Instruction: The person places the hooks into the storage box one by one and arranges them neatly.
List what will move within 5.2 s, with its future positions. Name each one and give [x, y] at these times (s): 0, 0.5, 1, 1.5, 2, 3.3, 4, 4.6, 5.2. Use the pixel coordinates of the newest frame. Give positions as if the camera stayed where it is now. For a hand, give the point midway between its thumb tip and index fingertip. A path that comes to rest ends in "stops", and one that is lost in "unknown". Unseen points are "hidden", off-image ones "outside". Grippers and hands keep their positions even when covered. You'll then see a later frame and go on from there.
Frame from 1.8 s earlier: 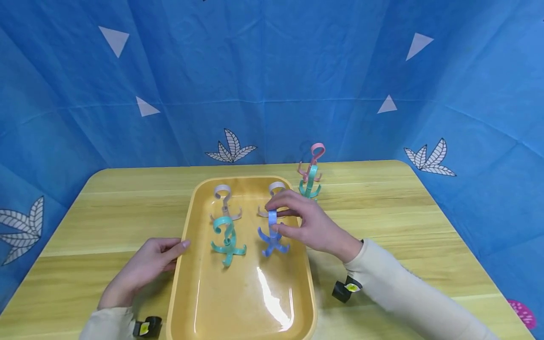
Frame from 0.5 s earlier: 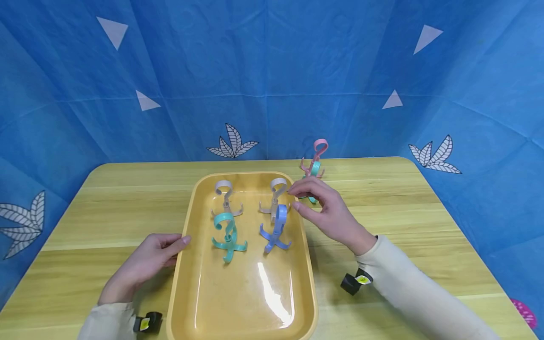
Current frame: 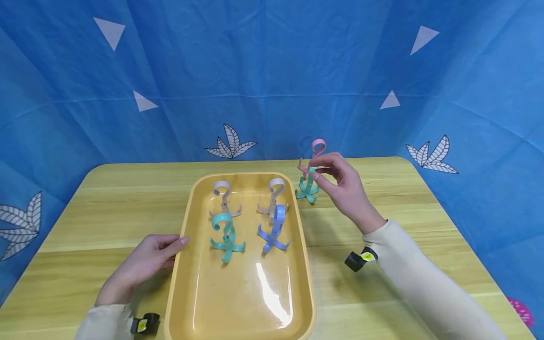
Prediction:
teal plastic hook: [309, 186] [309, 186] [309, 186] [308, 184] [309, 184] [326, 189] [332, 204] [334, 219] [315, 240]
right hand: [313, 169] [317, 161] [312, 165] [311, 166] [312, 167] [331, 170] [339, 183] [340, 200] [325, 226]

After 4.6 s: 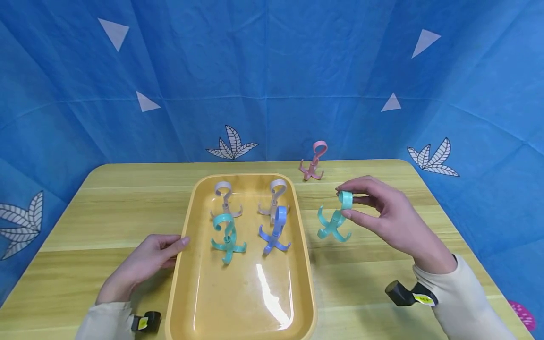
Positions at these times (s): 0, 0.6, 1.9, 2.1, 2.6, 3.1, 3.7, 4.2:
teal plastic hook: [336, 219] [318, 240] [232, 281] [227, 285] stops
right hand: [342, 201] [327, 226] [228, 270] [224, 275] [223, 278] [231, 266] [250, 246] [269, 223]

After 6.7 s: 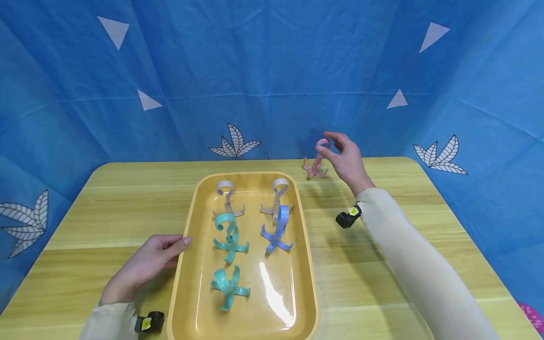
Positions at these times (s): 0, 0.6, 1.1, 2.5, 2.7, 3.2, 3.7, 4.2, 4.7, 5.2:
pink plastic hook: [318, 161] [319, 162] [322, 165] [326, 181] [328, 183] [333, 187] [336, 196] [333, 203] [329, 211] [320, 225]
right hand: [321, 140] [326, 144] [329, 146] [333, 160] [334, 162] [341, 164] [345, 173] [342, 180] [338, 192] [327, 208]

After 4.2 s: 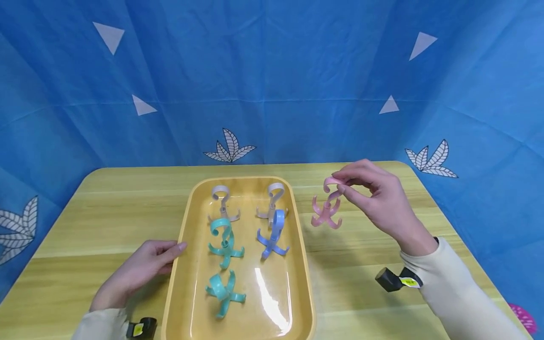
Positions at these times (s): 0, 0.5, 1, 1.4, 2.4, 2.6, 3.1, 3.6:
pink plastic hook: [328, 206] [324, 214] [315, 227] [305, 246] [274, 272] [272, 272] [275, 286] [278, 288]
right hand: [337, 183] [333, 195] [322, 211] [309, 230] [272, 263] [270, 265] [274, 276] [278, 276]

